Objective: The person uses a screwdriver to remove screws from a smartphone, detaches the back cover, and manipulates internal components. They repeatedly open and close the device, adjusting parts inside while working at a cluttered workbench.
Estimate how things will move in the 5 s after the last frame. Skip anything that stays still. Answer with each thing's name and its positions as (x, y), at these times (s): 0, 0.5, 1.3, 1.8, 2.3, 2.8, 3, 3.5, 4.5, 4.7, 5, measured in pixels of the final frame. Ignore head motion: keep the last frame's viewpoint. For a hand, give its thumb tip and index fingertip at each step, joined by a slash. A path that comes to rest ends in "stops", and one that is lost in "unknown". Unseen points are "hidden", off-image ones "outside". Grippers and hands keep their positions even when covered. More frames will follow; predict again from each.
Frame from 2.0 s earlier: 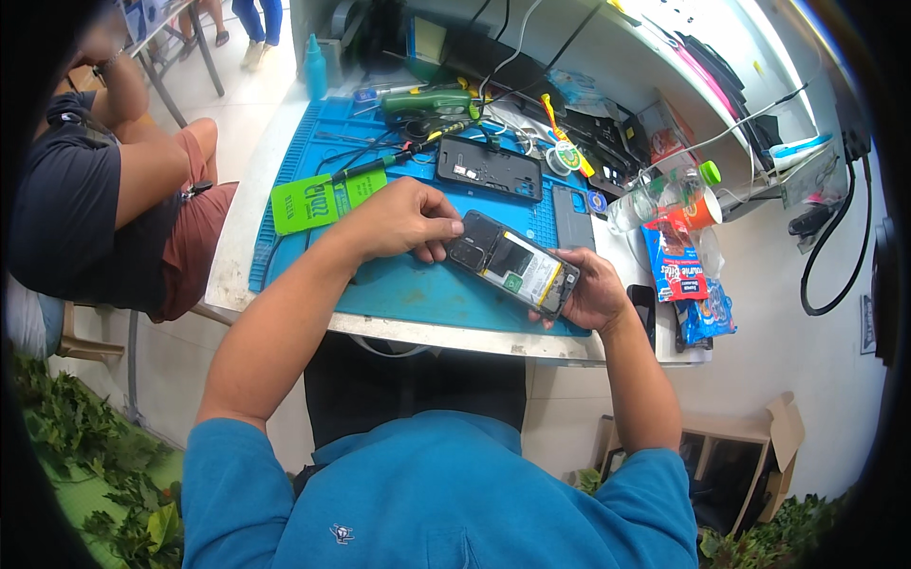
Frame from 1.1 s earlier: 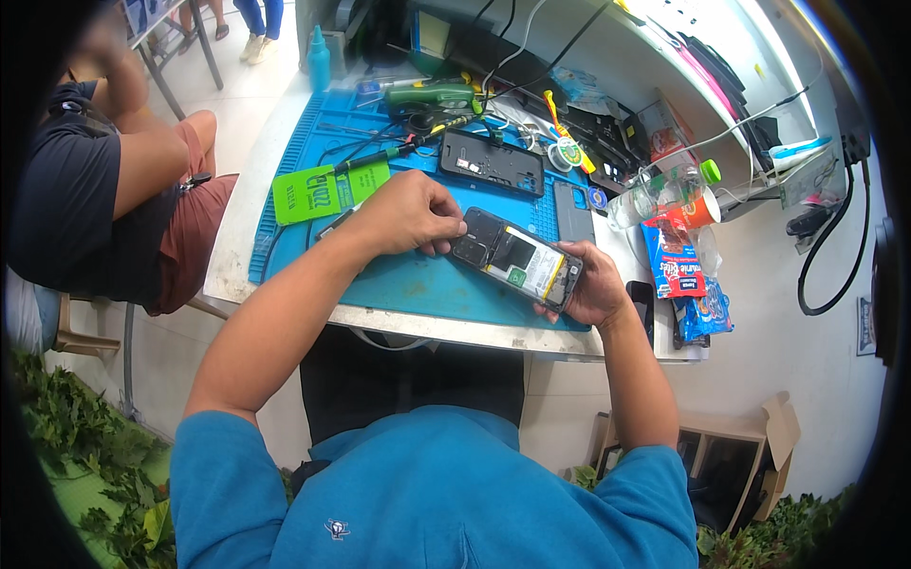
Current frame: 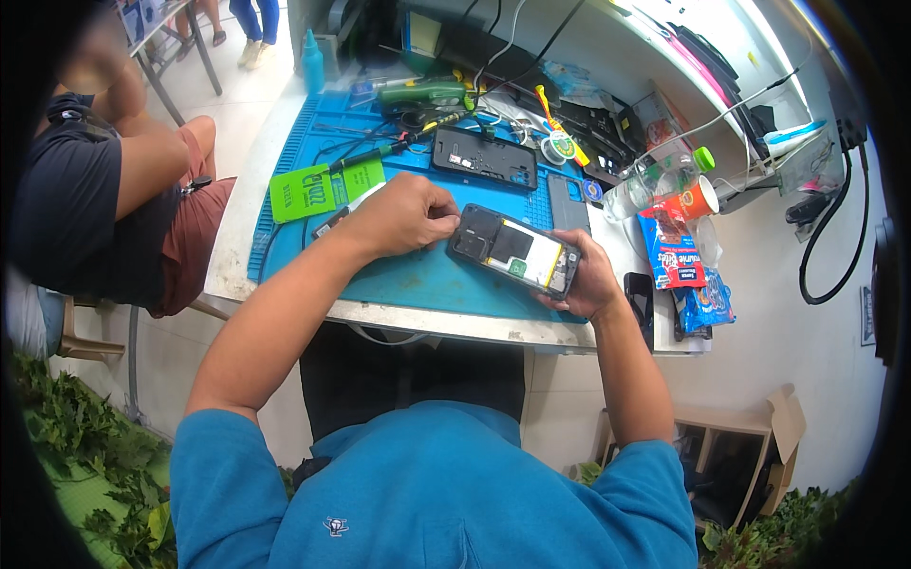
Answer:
opened smartphone with exposed battery: (514, 252) (515, 253) (511, 268) (504, 260) stops
green and black precision screwdriver: (363, 156) (363, 156) (363, 156) (371, 135) (403, 161) (414, 186) (420, 184) (443, 185) (441, 188) (451, 190) (451, 187)
left hand: (457, 225)/(450, 225) (452, 227)/(454, 220) (309, 178)/(307, 163) (357, 149)/(367, 125) (415, 178)/(399, 128) (431, 205)/(408, 137) (436, 205)/(417, 142) (451, 206)/(449, 146) (452, 206)/(448, 155) (461, 206)/(461, 154) (458, 198)/(464, 148)
right hand: (561, 230)/(525, 239) (561, 232)/(522, 238) (561, 255)/(510, 257) (555, 242)/(503, 251) (552, 243)/(502, 250) (555, 246)/(504, 251) (555, 247)/(504, 252) (554, 247)/(502, 255) (548, 248)/(498, 256) stops

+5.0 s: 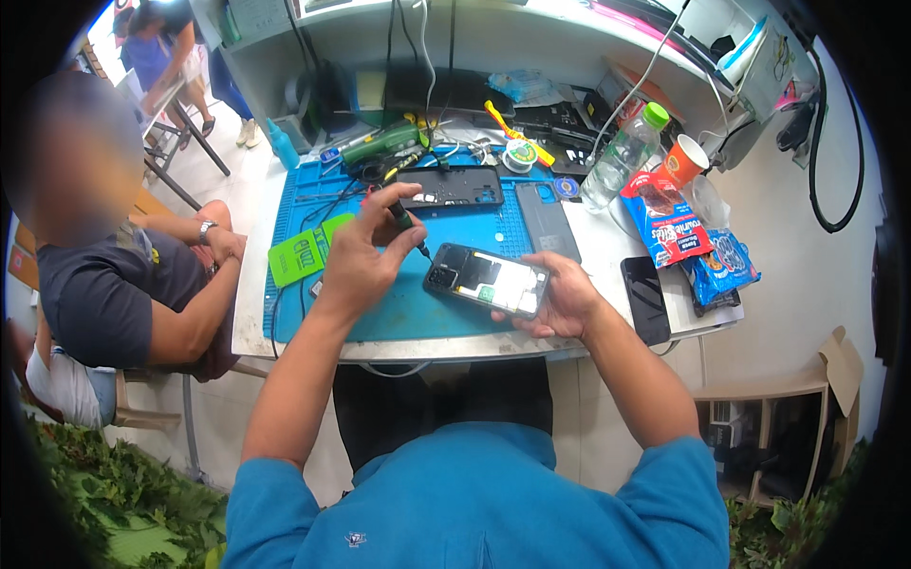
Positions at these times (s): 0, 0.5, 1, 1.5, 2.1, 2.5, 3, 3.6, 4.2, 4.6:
green and black precision screwdriver: (407, 226) (405, 225) (403, 227) (402, 224) (398, 229) (348, 213) (356, 238) hidden hidden hidden
left hand: (420, 234)/(414, 187) (422, 229)/(416, 177) (409, 231)/(407, 178) (421, 232)/(414, 179) (417, 244)/(400, 180) (364, 211)/(328, 167) (367, 245)/(362, 219) (431, 265)/(421, 257) (436, 267)/(424, 260) (426, 267)/(423, 255)
right hand: (528, 253)/(482, 273) (530, 253)/(483, 272) (528, 243)/(481, 270) (553, 217)/(482, 262) (552, 219)/(483, 264) (546, 223)/(483, 261) stops

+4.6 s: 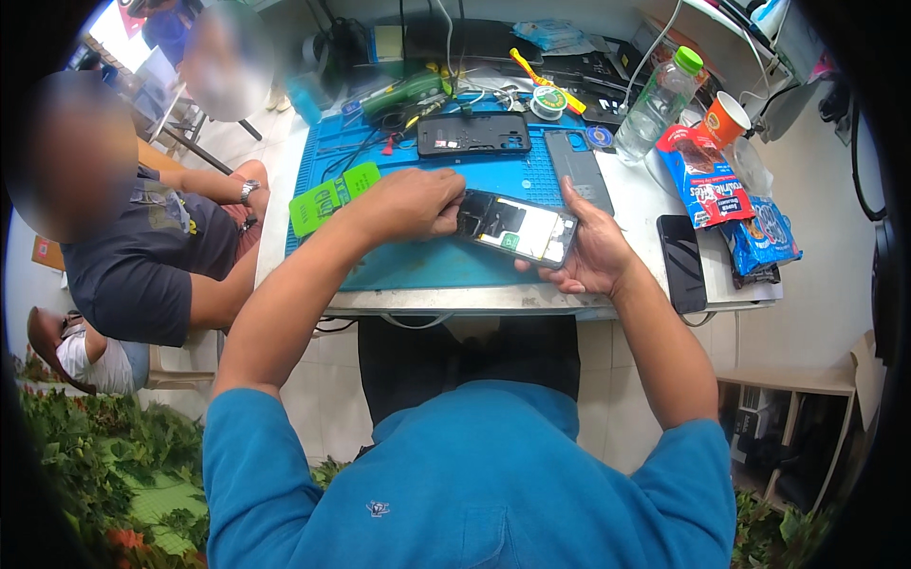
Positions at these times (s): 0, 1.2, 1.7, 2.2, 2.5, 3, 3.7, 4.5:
opened smartphone with exposed battery: (514, 228) (512, 229) (514, 231) (504, 225) (502, 220) (484, 223) stops
left hand: (449, 215)/(446, 203) (448, 215)/(447, 206) (445, 218)/(445, 207) (437, 217)/(437, 205) (430, 219)/(429, 208) (408, 222)/(416, 207) (420, 226)/(452, 205) (418, 223)/(417, 219)
right hand: (572, 175)/(508, 213) (569, 174)/(507, 218) (566, 179)/(510, 222) (555, 173)/(502, 219) (535, 223)/(528, 200) (533, 254)/(534, 198) stops

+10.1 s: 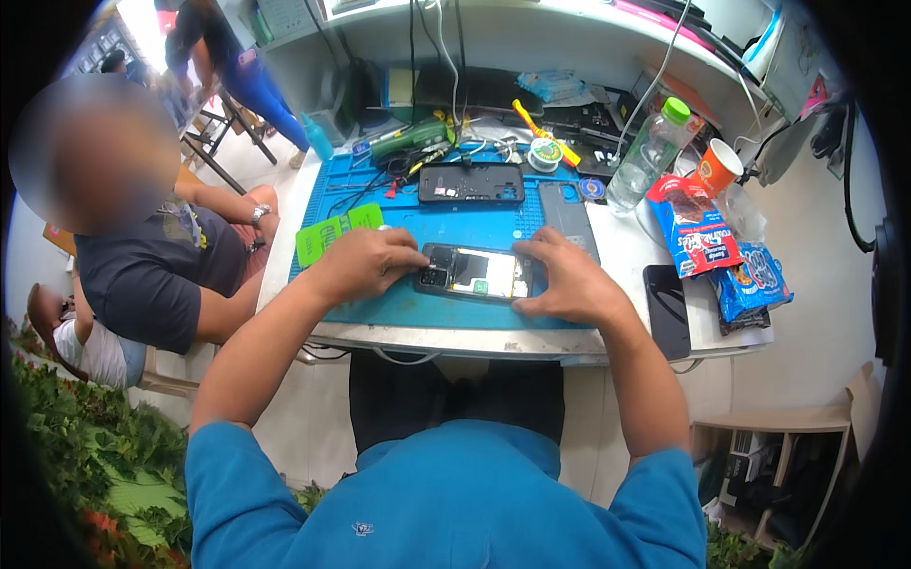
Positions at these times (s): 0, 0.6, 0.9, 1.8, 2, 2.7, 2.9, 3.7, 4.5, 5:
green and black precision screwdriver: hidden hidden hidden hidden hidden hidden hidden (385, 237) (386, 228) (390, 218)
left hand: (411, 272)/(421, 264) (415, 269)/(417, 263) (413, 268)/(415, 265) (415, 267)/(413, 260) (415, 269)/(412, 260) (412, 269)/(413, 261) (413, 269)/(411, 263) (378, 225)/(383, 216) (369, 240)/(382, 221) (399, 222)/(374, 167)
right hand: (520, 306)/(520, 247) (521, 306)/(521, 248) (521, 307)/(520, 248) (520, 306)/(520, 246) (520, 306)/(520, 247) (521, 308)/(521, 247) (521, 307)/(520, 248) (523, 305)/(522, 247) (524, 305)/(523, 247) (476, 300)/(477, 244)

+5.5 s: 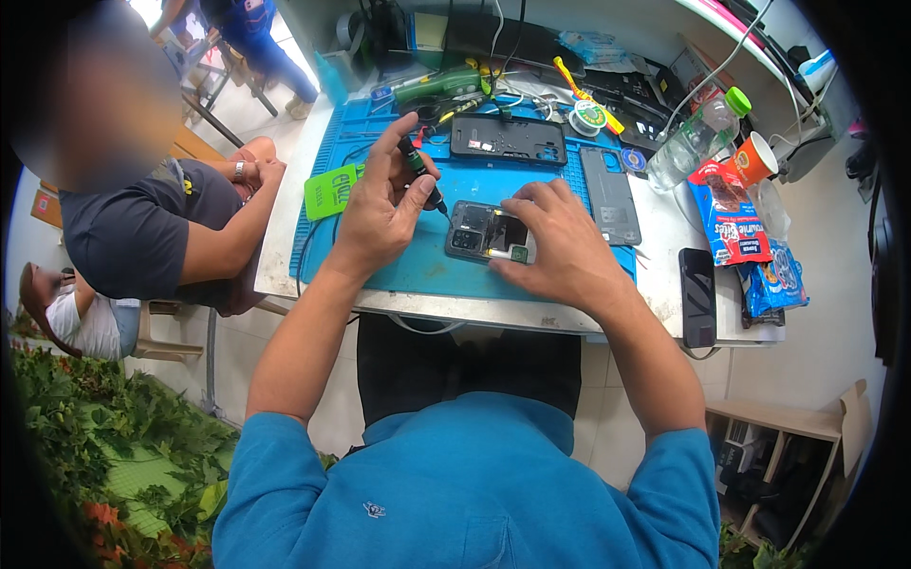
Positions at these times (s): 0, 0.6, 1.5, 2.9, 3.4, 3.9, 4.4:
left hand: (433, 181)/(412, 119) (431, 181)/(409, 123) (450, 197)/(454, 143) (434, 189)/(410, 129) (435, 216)/(442, 194) (440, 226)/(441, 222) (436, 227)/(440, 217)
right hand: (503, 263)/(512, 209) (500, 265)/(506, 209) (501, 266)/(508, 212) (533, 272)/(535, 204) stops

